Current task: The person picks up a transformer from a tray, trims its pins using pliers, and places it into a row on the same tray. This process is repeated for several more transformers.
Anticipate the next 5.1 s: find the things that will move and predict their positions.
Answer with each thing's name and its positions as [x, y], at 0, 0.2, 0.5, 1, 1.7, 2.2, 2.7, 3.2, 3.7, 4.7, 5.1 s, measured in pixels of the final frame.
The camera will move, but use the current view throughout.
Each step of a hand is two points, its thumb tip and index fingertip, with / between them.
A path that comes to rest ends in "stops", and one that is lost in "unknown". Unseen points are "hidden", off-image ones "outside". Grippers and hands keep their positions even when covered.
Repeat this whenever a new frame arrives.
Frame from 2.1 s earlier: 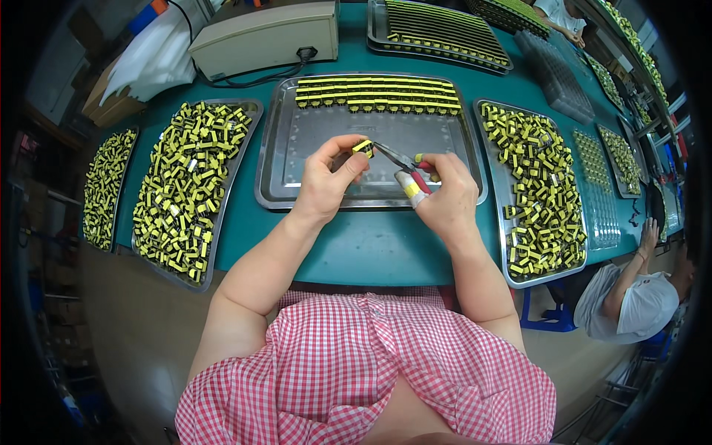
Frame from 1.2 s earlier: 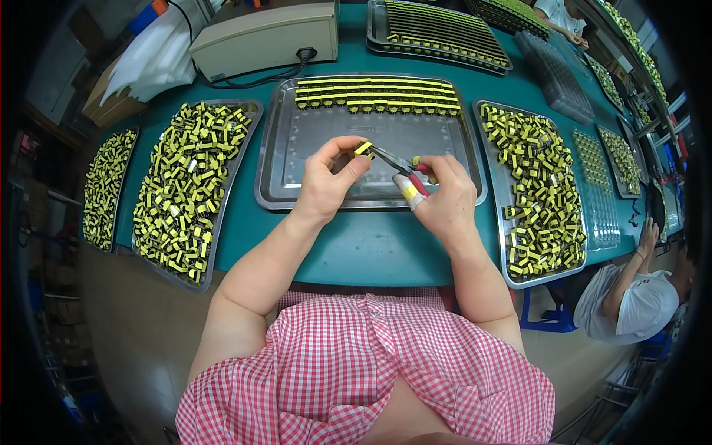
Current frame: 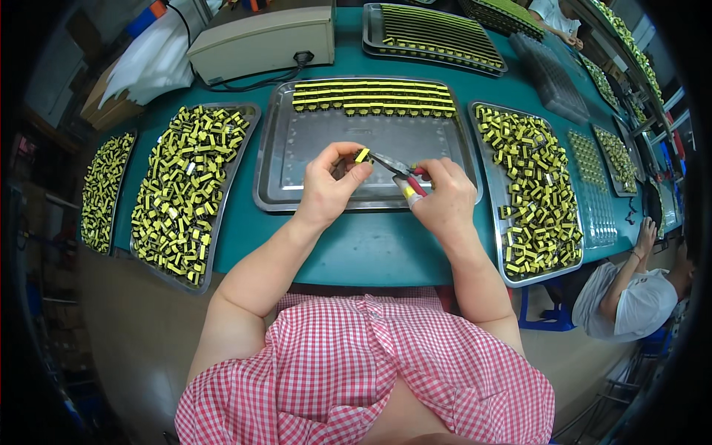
red-handled needle-nose pliers: [404, 175] [403, 173] [402, 174] [400, 177] [413, 163] [398, 199] [388, 213] [380, 218] [376, 225] [368, 213] [417, 158]
small yellow and black transformer: [363, 156] [361, 153] [361, 153] [364, 158] [384, 172] [376, 184] [369, 197] [367, 201] [363, 207] [362, 197] [387, 167]
small dark brown block: [339, 170] [338, 166] [337, 165] [339, 167] [355, 179] [347, 187] [353, 194] [357, 202] [357, 200] [353, 194] [355, 176]
left hand: [371, 168]/[364, 151] [366, 162]/[363, 148] [359, 157]/[366, 146] [364, 162]/[368, 148] [382, 184]/[384, 160] [334, 142]/[369, 145] [336, 146]/[378, 146] [347, 154]/[385, 152] [347, 153]/[391, 155] [350, 152]/[374, 155] [380, 182]/[383, 156]
right hand: [407, 181]/[420, 170] [400, 179]/[415, 166] [396, 182]/[412, 168] [394, 184]/[410, 173] [402, 169]/[381, 171] [387, 200]/[390, 172] [388, 209]/[382, 187] [388, 211]/[380, 192] [383, 217]/[377, 196] [382, 210]/[377, 190] [403, 166]/[391, 154]

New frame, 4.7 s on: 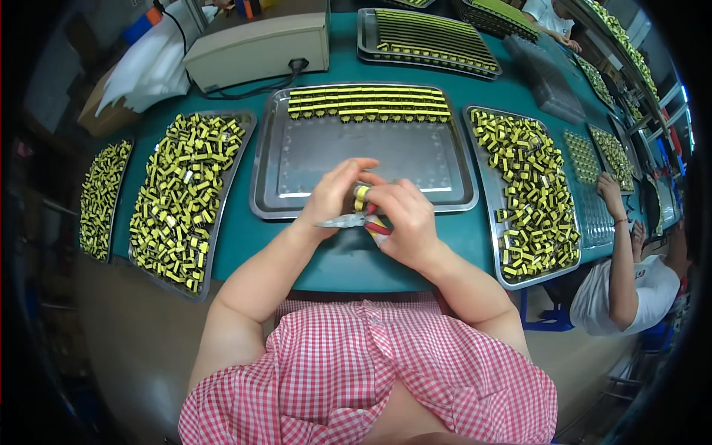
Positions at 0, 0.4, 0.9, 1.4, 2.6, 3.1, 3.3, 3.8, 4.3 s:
red-handled needle-nose pliers: [365, 219] [413, 164] [402, 166] [403, 169] [407, 151] [405, 152] [406, 148] [451, 181] [457, 179]
small yellow and black transformer: [358, 204] [382, 173] [370, 176] [360, 165] [320, 113] [317, 115] [324, 113] hidden hidden
small yellow and black transformer: [502, 214] [502, 214] [502, 214] [502, 214] [502, 214] [502, 214] [502, 214] [501, 214] [484, 172]
small dark brown block: [349, 200] [351, 183] [346, 184] [338, 178] hidden hidden hidden hidden hidden
left hand: [346, 159]/[370, 161] [376, 188]/[378, 162] [371, 186]/[373, 169] [362, 174]/[363, 155] [325, 121]/[321, 111] [322, 120]/[319, 109] [333, 120]/[328, 105] [491, 212]/[498, 196] [475, 178]/[474, 165]
right hand: [378, 216]/[373, 196] [399, 173]/[386, 160] [391, 178]/[377, 171] [387, 180]/[390, 174] [397, 158]/[411, 145] [394, 161]/[409, 148] [399, 159]/[415, 144] [438, 177]/[477, 157] [445, 171]/[487, 157]

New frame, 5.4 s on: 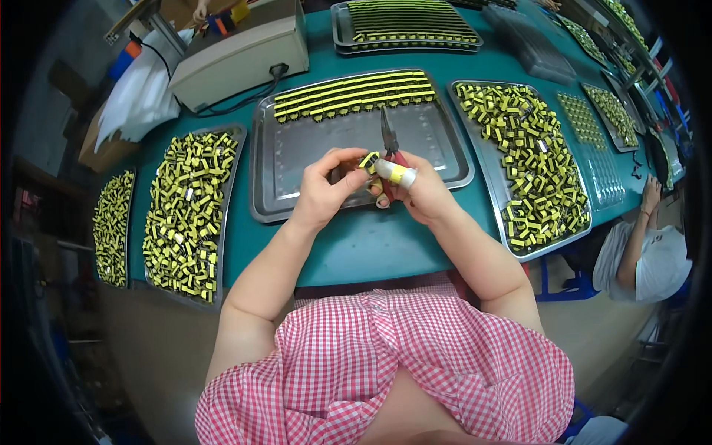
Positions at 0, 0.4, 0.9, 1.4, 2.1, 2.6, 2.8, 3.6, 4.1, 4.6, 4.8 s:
red-handled needle-nose pliers: [392, 149] [391, 155] [392, 166] [391, 166] [391, 166] [395, 166] [396, 166] [389, 167] [387, 166] [390, 168] [393, 168]
small yellow and black transformer: [369, 161] [355, 158] [334, 149] [334, 150] [334, 152] [335, 154] [337, 155] [339, 150] stops
small dark brown block: [339, 172] [331, 169] [312, 164] [311, 165] [311, 165] [313, 167] [314, 167] [316, 164] [315, 163] [317, 165] [318, 168]
left hand: [366, 175]/[367, 153] [352, 167]/[355, 147] [333, 158]/[336, 140] [338, 163]/[336, 141] [340, 165]/[336, 141] [342, 163]/[337, 144] [343, 165]/[338, 146] [342, 161]/[338, 143] [336, 160]/[338, 140] [344, 162]/[339, 141] [348, 164]/[340, 145]
right hand: [380, 161]/[369, 161] [376, 171]/[380, 163] [387, 173]/[398, 153] [390, 174]/[397, 153] [394, 174]/[400, 154] [402, 174]/[404, 155] [406, 174]/[405, 156] [390, 173]/[397, 154] [386, 174]/[396, 155] [387, 175]/[399, 161] [390, 174]/[402, 161]

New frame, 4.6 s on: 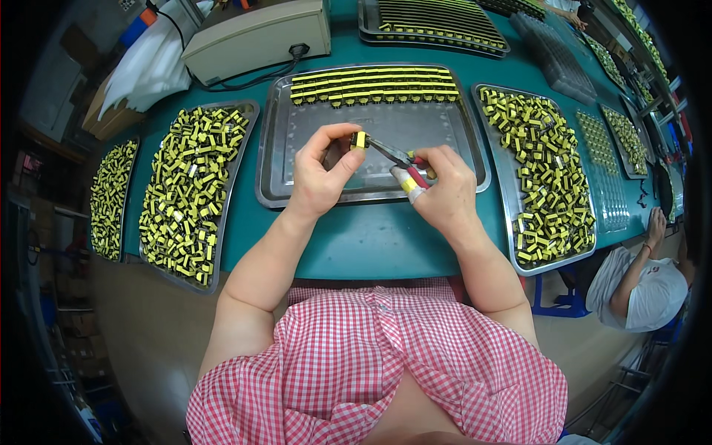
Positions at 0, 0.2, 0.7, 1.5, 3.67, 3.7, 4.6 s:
small dark brown block: [333, 154] [333, 157] [335, 158] [333, 155] [350, 178] stops
left hand: [361, 153]/[358, 131] [365, 155]/[359, 134] [368, 158]/[361, 137] [365, 151]/[356, 130] [352, 143]/[368, 129] stops
right hand: [403, 171]/[418, 158] [407, 170]/[421, 159] [408, 170]/[422, 161] [402, 170]/[417, 155] [392, 177]/[408, 167] stops

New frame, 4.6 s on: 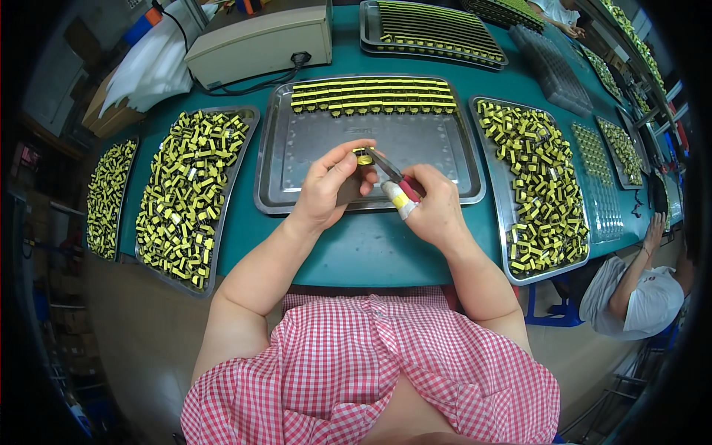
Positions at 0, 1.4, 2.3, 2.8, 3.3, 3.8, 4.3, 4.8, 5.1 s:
red-handled needle-nose pliers: [399, 179] [407, 170] [402, 175] [407, 175] [405, 176] [406, 177] [403, 176] [400, 175] [405, 158]
small dark brown block: [349, 188] [331, 161] [331, 165] [331, 165] [333, 165] [334, 165] [335, 165] [333, 166] [331, 157]
left hand: [351, 152]/[372, 141] [352, 159]/[358, 140] [354, 164]/[360, 145] [355, 165]/[363, 147] [356, 167]/[362, 152] [355, 170]/[365, 154] [355, 168]/[364, 154] [356, 168]/[363, 155] [356, 161]/[361, 145]
right hand: [390, 189]/[404, 180] [399, 181]/[414, 163] [397, 188]/[409, 169] [398, 188]/[410, 168] [399, 187]/[408, 168] [403, 187]/[410, 167] [400, 185]/[410, 169] [398, 183]/[410, 169] [404, 167]/[415, 158]

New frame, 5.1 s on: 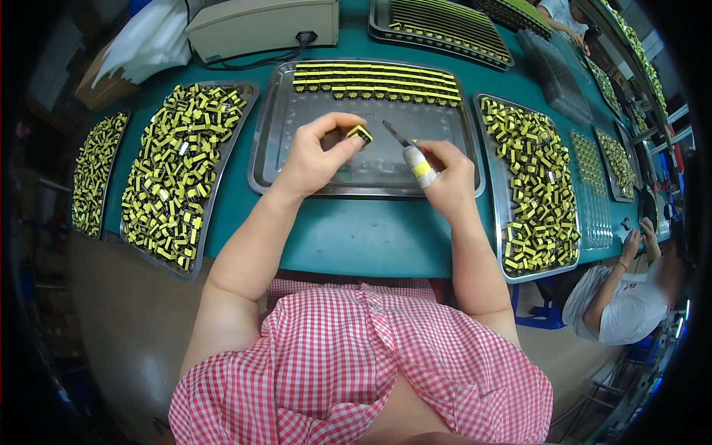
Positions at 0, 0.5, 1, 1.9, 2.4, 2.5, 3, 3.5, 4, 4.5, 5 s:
red-handled needle-nose pliers: [408, 146] [400, 155] [404, 151] [407, 160] [409, 163] [406, 161] [403, 159] [401, 160] [417, 150] [421, 151] [410, 161]
small yellow and black transformer: [360, 136] [362, 138] [358, 134] [360, 136] [363, 140] [360, 136] [358, 133] [360, 133] [388, 155] [391, 158] [365, 138]
small dark brown block: [333, 138] [334, 140] [334, 139] [333, 145] [336, 148] [333, 144] [332, 139] [334, 140] [356, 160] [358, 162] [339, 150]
left hand: [359, 144]/[365, 129] [359, 142]/[360, 126] [357, 140]/[356, 124] [363, 151]/[358, 129] [362, 152]/[362, 131] [362, 149]/[359, 129] [361, 144]/[357, 124] [361, 140]/[361, 121] [383, 169]/[386, 142] [386, 172]/[391, 145] [373, 152]/[362, 128]
right hand: [406, 154]/[418, 147] [397, 163]/[411, 156] [403, 159]/[419, 148] [399, 169]/[416, 153] [402, 171]/[420, 157] [399, 170]/[416, 154] [400, 169]/[415, 154] [397, 171]/[412, 158] [409, 155]/[387, 153] [410, 159]/[389, 156] [403, 170]/[419, 152]

